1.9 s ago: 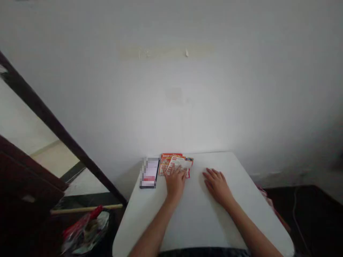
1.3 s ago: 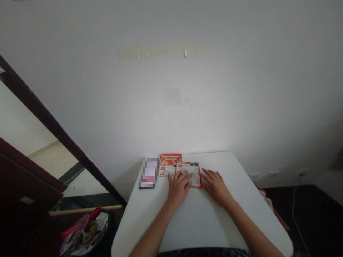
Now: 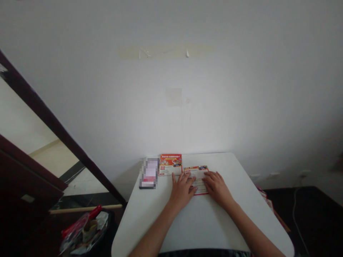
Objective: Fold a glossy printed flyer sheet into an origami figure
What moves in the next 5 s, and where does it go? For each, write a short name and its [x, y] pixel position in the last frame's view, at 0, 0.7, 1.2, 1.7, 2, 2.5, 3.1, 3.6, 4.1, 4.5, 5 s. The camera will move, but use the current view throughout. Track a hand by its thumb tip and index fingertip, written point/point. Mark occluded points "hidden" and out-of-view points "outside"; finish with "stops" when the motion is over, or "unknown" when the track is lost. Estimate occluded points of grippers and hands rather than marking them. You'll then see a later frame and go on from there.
left hand: [196, 188]/[196, 178] [194, 182]/[194, 171] [196, 181]/[195, 171] [194, 181]/[194, 169] [193, 180]/[192, 169] [198, 185]/[198, 173] [195, 183]/[193, 171] [195, 196]/[194, 181] [192, 186]/[193, 182] [194, 186]/[193, 180] [190, 181]/[189, 167]
right hand: [207, 183]/[202, 179] [204, 184]/[200, 172] [207, 181]/[203, 169] [205, 184]/[200, 173] [208, 183]/[205, 171] [203, 186]/[197, 175] [207, 183]/[203, 171] [205, 192]/[203, 178] [207, 189]/[204, 182] [211, 181]/[207, 180] [210, 180]/[209, 171]

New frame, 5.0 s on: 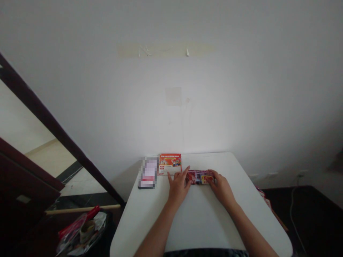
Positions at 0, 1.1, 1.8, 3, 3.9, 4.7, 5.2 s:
left hand: [190, 181]/[189, 167] [191, 182]/[193, 176] [191, 181]/[193, 174] [190, 180]/[192, 174] [191, 181]/[193, 174] [195, 187]/[190, 179] [197, 188]/[193, 175]
right hand: [209, 179]/[208, 171] [209, 180]/[207, 176] [208, 179]/[207, 176] [208, 179]/[207, 177] [207, 181]/[203, 178] [206, 172]/[203, 168] [204, 168]/[202, 165]

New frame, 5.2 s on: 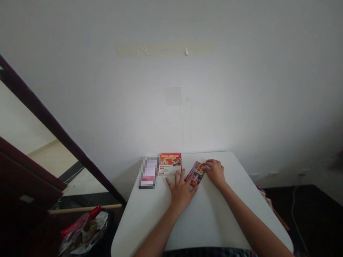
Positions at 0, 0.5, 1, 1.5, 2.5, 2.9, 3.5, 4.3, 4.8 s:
right hand: [204, 168]/[202, 164] [202, 166]/[202, 162] [202, 166]/[203, 162] [204, 169]/[204, 163] [205, 172]/[203, 172] [206, 182]/[204, 182] [207, 187]/[206, 187] [204, 171]/[203, 171] [203, 163]/[202, 163]

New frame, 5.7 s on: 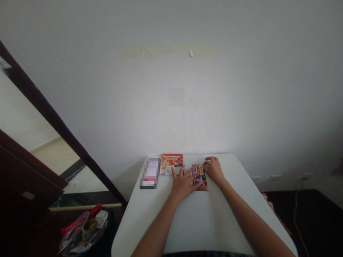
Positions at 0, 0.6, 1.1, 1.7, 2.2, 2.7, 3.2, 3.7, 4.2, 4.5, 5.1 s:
right hand: [205, 165]/[204, 166] [204, 167]/[203, 168] [206, 175]/[204, 175] [209, 187]/[206, 187] [209, 190]/[207, 191] [209, 189]/[209, 190] [209, 186]/[207, 186] [206, 173]/[204, 173] [204, 166]/[203, 166] [204, 164]/[203, 164] [205, 165]/[203, 162]

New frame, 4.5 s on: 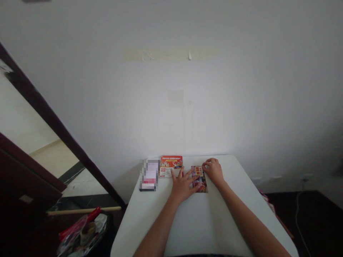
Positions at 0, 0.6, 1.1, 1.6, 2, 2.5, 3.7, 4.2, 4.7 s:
left hand: [200, 186]/[200, 177] [200, 186]/[198, 174] [197, 184]/[196, 174] [194, 181]/[192, 173] [193, 180]/[193, 175] [195, 181]/[193, 175] [195, 184]/[193, 175] stops
right hand: [204, 166]/[203, 166] [205, 166]/[203, 163] [204, 180]/[201, 176] [206, 179]/[202, 175] [207, 177]/[205, 177] [206, 177]/[205, 176] [204, 183]/[201, 175] [205, 189]/[202, 177] [206, 184]/[203, 179]

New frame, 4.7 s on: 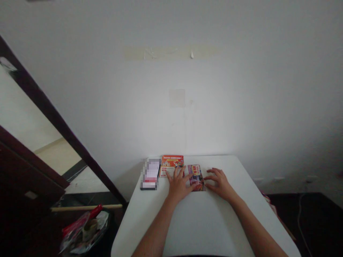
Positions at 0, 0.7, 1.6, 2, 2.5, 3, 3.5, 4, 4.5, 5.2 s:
right hand: [207, 184]/[204, 179] [204, 176]/[202, 175] [200, 164]/[199, 164] [201, 162]/[200, 162] [202, 172]/[200, 170] [205, 185]/[202, 180] [205, 185]/[205, 185] [202, 174]/[201, 174] [200, 166]/[199, 167] [201, 163]/[200, 164]

